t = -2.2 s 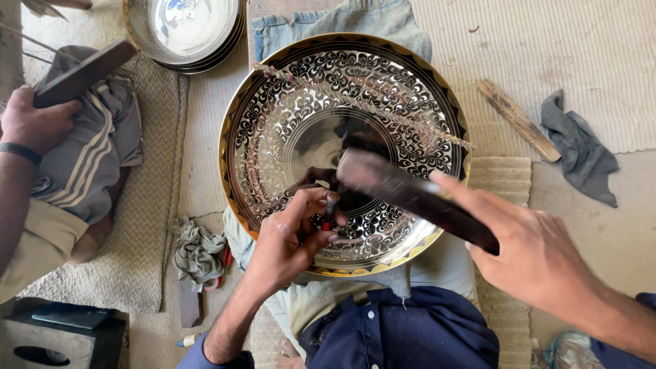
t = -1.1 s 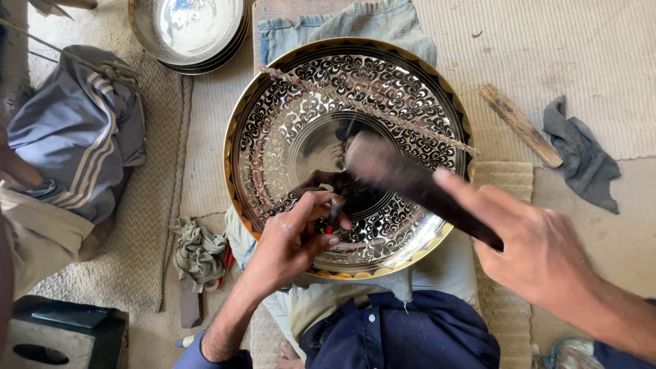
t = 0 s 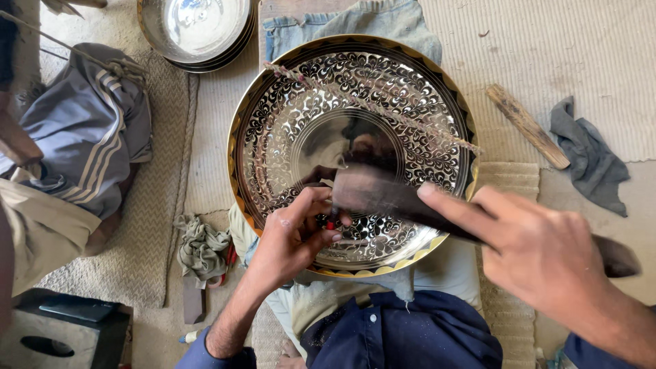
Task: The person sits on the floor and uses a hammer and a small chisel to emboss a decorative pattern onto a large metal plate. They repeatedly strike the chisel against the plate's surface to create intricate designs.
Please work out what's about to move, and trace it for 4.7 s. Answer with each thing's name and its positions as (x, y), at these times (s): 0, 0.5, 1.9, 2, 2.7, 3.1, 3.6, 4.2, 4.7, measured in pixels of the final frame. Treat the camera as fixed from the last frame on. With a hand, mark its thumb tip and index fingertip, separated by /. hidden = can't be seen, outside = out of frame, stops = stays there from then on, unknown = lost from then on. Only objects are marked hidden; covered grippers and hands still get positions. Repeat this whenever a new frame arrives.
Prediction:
dark wooden mallet stick: (466, 218) (504, 236) (447, 183) (469, 216) (446, 184) (448, 182) (451, 207) (446, 196) (468, 212)
small chisel with red band: (333, 217) (344, 210) (350, 209) (348, 217) (352, 211) (353, 211) (349, 209) (342, 199) (350, 216)
left hand: (333, 234)/(333, 198) (352, 229)/(346, 194) (351, 227)/(353, 197) (350, 227)/(353, 197) (352, 229)/(359, 198) (353, 230)/(359, 198) (352, 228)/(359, 199) (352, 220)/(349, 190) (354, 225)/(361, 196)
right hand: (494, 232)/(430, 192) (446, 249)/(466, 238) (482, 225)/(480, 160) (485, 225)/(459, 177) (485, 226)/(480, 163) (489, 225)/(481, 158) (498, 226)/(465, 180) (473, 231)/(471, 172) (486, 225)/(449, 186)

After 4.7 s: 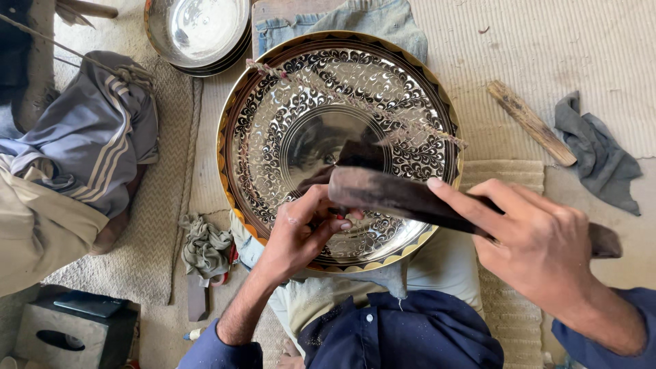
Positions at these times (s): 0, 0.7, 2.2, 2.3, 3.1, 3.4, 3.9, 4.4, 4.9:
dark wooden mallet stick: (459, 210) (438, 192) (461, 205) (429, 178) (509, 222) (511, 196) (518, 148) (451, 206) (430, 196)
small chisel with red band: (339, 213) (342, 204) (341, 212) (345, 206) (317, 199) (324, 199) (329, 201) (329, 207) (331, 202)
left hand: (343, 222)/(349, 193) (345, 220)/(347, 191) (340, 221)/(348, 195) (340, 221)/(348, 193) (329, 216)/(316, 183) (333, 216)/(325, 187) (336, 218)/(333, 188) (334, 216)/(334, 187) (331, 217)/(334, 186)
right hand: (479, 223)/(438, 184) (477, 220)/(452, 162) (493, 210)/(429, 173) (466, 218)/(452, 153) (452, 247)/(480, 230) (472, 240)/(507, 210) (476, 221)/(490, 177) (483, 220)/(432, 184) (474, 226)/(449, 170)

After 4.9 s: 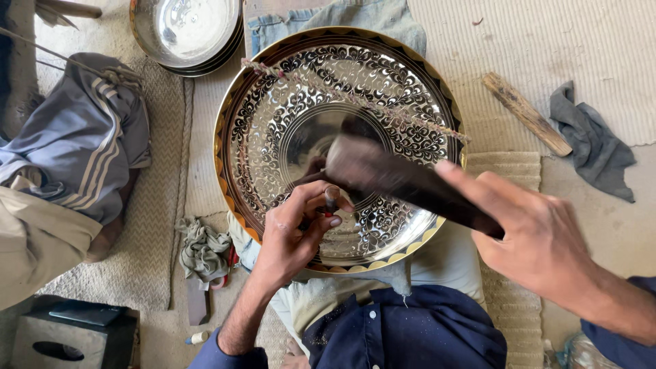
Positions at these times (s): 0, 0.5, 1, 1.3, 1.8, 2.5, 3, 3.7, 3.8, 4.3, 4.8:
dark wooden mallet stick: (430, 191) (430, 174) (444, 198) (457, 197) (446, 188) (461, 205) (465, 235) (442, 197) (450, 204) (437, 196) (470, 223)
small chisel with red band: (331, 201) (332, 201) (327, 203) (327, 204) (330, 205) (354, 212) (357, 218) (352, 208) (354, 208) (356, 208) (356, 215)
left hand: (331, 215)/(333, 184) (332, 215)/(335, 187) (331, 216)/(333, 186) (333, 215)/(330, 187) (342, 224)/(331, 189) (352, 234)/(362, 193) (354, 236)/(369, 198) (353, 228)/(357, 191) (354, 228)/(357, 192) (353, 231)/(361, 192) (356, 232)/(363, 194)
right hand: (476, 220)/(450, 164) (474, 214)/(453, 155) (475, 217)/(438, 171) (499, 203)/(439, 174) (461, 223)/(480, 159) (479, 241)/(496, 191) (485, 249)/(453, 208) (477, 230)/(462, 169) (481, 227)/(457, 174) (479, 234)/(465, 171) (493, 239)/(448, 192)

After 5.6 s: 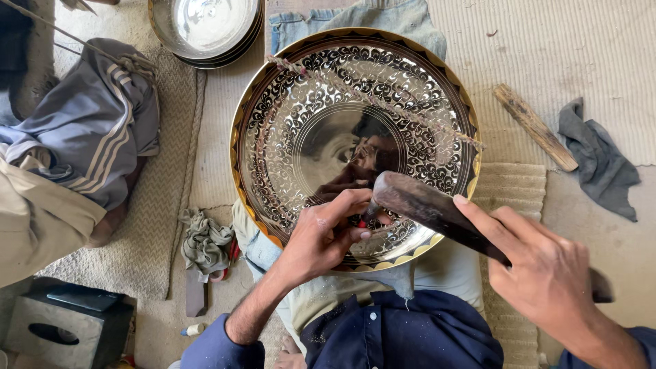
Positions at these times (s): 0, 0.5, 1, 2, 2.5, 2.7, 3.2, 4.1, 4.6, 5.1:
dark wooden mallet stick: (474, 228) (510, 230) (515, 147) (481, 205) (436, 170) (436, 173) (475, 195) (531, 229) (609, 259) (481, 208)
small chisel with red band: (369, 214) (358, 207) (357, 208) (355, 215) (357, 204) (358, 203) (361, 209) (379, 196) (394, 214) (399, 214)
left hand: (365, 232)/(375, 193) (360, 225)/(356, 195) (361, 227)/(359, 196) (361, 221)/(357, 193) (361, 220)/(360, 191) (360, 220)/(361, 192) (361, 219)/(365, 188) (381, 222)/(388, 177) (388, 240)/(412, 202) (393, 236)/(414, 198)
right hand: (499, 248)/(469, 201) (459, 247)/(477, 239) (491, 215)/(515, 178) (507, 205)/(435, 174) (481, 208)/(452, 142) (484, 213)/(453, 144) (508, 204)/(447, 170) (470, 246)/(504, 228) (523, 260)/(536, 256) (503, 231)/(509, 193)

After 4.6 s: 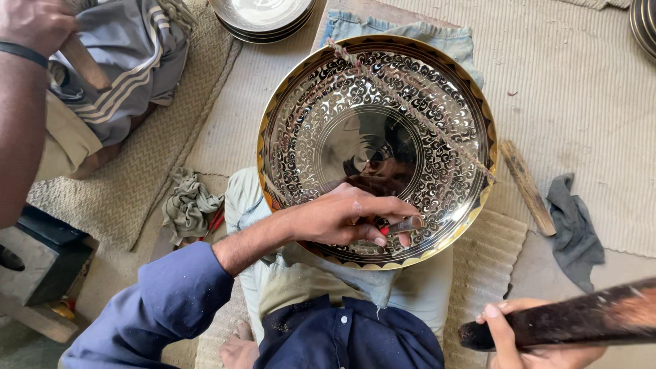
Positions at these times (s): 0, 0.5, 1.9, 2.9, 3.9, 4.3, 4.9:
dark wooden mallet stick: (569, 321) (461, 251) (472, 237) (477, 228) (461, 204) (456, 204) (463, 214)
small chisel with red band: (402, 225) (403, 228) (401, 229) (392, 208) stops
left hand: (388, 248)/(422, 218) (391, 247)/(422, 217) (391, 248)/(410, 216) (388, 227)/(401, 198) (380, 224)/(392, 198) (381, 223)/(396, 200) (381, 223)/(400, 200)
right hand: (493, 306)/(506, 304) (475, 278)/(491, 244) (481, 273)/(503, 221) (490, 260)/(523, 219) (481, 243)/(494, 197) (490, 242)/(488, 196) (495, 247)/(493, 200)

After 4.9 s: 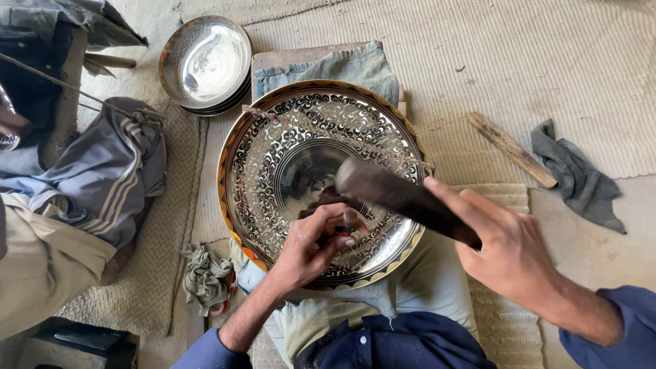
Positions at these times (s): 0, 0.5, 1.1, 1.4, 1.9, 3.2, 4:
dark wooden mallet stick: (415, 205) (431, 202) (421, 175) (434, 213) (407, 191) (414, 176) (403, 153)
small chisel with red band: (348, 223) (337, 215) (341, 218) (337, 224) (340, 219) (329, 212) (332, 215)
left hand: (348, 238)/(354, 212) (340, 231)/(340, 207) (343, 231)/(342, 209) (342, 231)/(344, 209) (342, 231)/(344, 209) (343, 230)/(332, 206) (344, 230)/(332, 205)
right hand: (463, 225)/(429, 184) (462, 218)/(442, 171) (448, 217)/(436, 167) (446, 217)/(416, 177) (453, 217)/(419, 179) (456, 207)/(447, 151) (436, 192)/(440, 138)

